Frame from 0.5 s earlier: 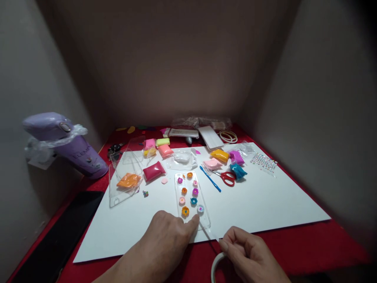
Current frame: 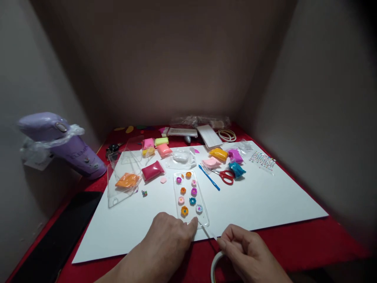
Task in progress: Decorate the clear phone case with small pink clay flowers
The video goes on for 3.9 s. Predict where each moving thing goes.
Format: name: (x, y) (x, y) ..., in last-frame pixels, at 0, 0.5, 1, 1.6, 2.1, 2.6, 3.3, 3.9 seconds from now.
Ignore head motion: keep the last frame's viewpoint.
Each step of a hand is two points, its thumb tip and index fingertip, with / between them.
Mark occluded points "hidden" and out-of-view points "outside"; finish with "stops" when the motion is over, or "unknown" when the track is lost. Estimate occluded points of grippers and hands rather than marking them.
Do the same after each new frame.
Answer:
left hand: (179, 231)/(193, 223) (183, 227)/(188, 236) (182, 232)/(193, 236) (180, 229)/(187, 232) (182, 232)/(189, 233) (181, 229)/(188, 236) stops

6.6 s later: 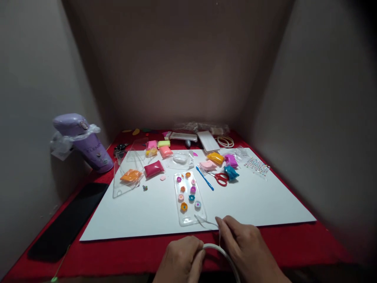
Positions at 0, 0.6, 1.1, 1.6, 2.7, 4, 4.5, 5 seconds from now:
roll of thin white tape: (217, 266) (217, 263) (217, 262) (210, 260) (196, 259) (196, 258) (195, 262) (197, 262)
red-handled scissors: (219, 178) (219, 178) (219, 178) (219, 178) (219, 178) (218, 177) (226, 189) (239, 185)
left hand: (199, 251)/(204, 262) (200, 246)/(205, 257) (200, 243)/(208, 247) (196, 241)/(203, 247) (186, 243)/(196, 245) stops
right hand: (216, 220)/(227, 240) (219, 211)/(234, 229) (223, 213)/(233, 229) (225, 205)/(235, 224) (218, 213)/(203, 216) (228, 180)/(222, 181) (237, 192)/(233, 194) (241, 188)/(238, 180)

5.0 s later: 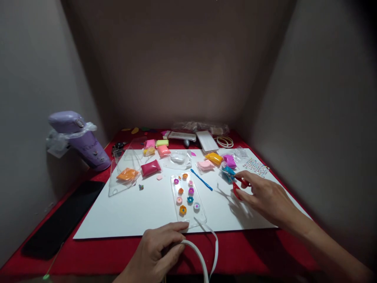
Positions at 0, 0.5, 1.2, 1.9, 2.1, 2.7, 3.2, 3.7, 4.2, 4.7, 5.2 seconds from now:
roll of thin white tape: (188, 264) (188, 263) (186, 259) (181, 259) (181, 261) (182, 263) (182, 263) (182, 263) (189, 261) (171, 264) (128, 220)
red-handled scissors: (236, 186) (231, 203) (218, 217) (214, 219) (214, 219) (214, 219) (215, 219) (217, 219) (237, 206) (235, 198) (231, 191)
left hand: (181, 245)/(190, 244) (180, 246)/(189, 245) (179, 243)/(188, 236) (178, 244)/(186, 233) (177, 245)/(186, 237) (179, 246)/(188, 240) (179, 245)/(188, 237) (178, 246)/(187, 238) (179, 245)/(188, 234) (176, 234)/(179, 252) (159, 190)/(161, 207)
right hand: (238, 189)/(235, 181) (237, 205)/(230, 201) (235, 215)/(226, 218) (231, 216)/(224, 224) (230, 216)/(224, 223) (230, 215)/(224, 223) (232, 215)/(224, 224) (231, 218)/(222, 225) (246, 205)/(240, 207) (241, 200)/(235, 196) (251, 198)/(240, 201)

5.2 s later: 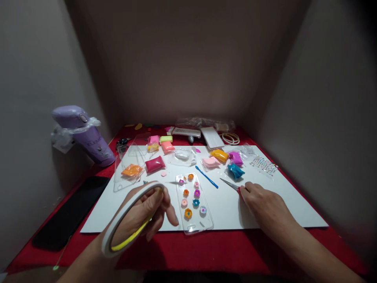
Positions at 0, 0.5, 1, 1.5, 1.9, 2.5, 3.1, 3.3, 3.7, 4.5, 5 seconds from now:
clear phone case with clay flowers: (193, 203) (191, 200) (188, 195) (186, 193) (184, 195) stops
roll of thin white tape: (133, 219) (156, 197) (160, 200) (156, 193) (151, 188) stops
left hand: (165, 188)/(167, 205) (175, 176)/(176, 188) (178, 178)/(177, 190) (171, 171)/(172, 181) (162, 167)/(165, 176) stops
right hand: (258, 196)/(246, 200) (210, 235)/(201, 225) (207, 216)/(198, 220) (209, 213)/(206, 224) (210, 214)/(205, 224) (208, 215)/(203, 219) (208, 213)/(199, 216) (209, 212)/(198, 217) (209, 213)/(200, 218) (209, 212)/(204, 221) (209, 212)/(202, 219)

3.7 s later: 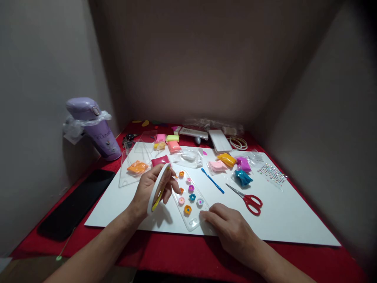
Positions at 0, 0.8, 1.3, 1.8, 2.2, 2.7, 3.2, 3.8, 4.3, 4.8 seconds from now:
roll of thin white tape: (159, 189) (159, 189) (159, 190) (160, 189) (160, 190) (184, 254) (200, 254) (202, 249) stops
left hand: (172, 170)/(174, 176) (172, 170)/(174, 176) (172, 169)/(175, 176) (173, 168)/(174, 176) (172, 168)/(173, 177) (200, 235)/(201, 242) (196, 241)/(198, 244) (195, 240)/(200, 239) (197, 239)/(202, 237) unknown

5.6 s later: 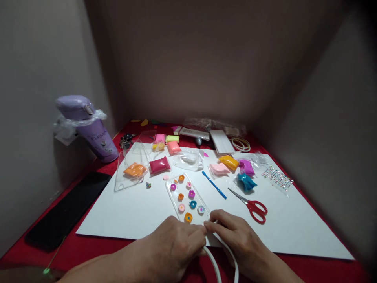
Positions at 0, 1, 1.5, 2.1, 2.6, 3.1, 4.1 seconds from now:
right hand: (215, 232)/(205, 232) (214, 232)/(207, 234) (217, 236)/(209, 239) (217, 234)/(208, 236) (218, 235)/(209, 237) (215, 234)/(206, 237) (221, 229)/(212, 231)

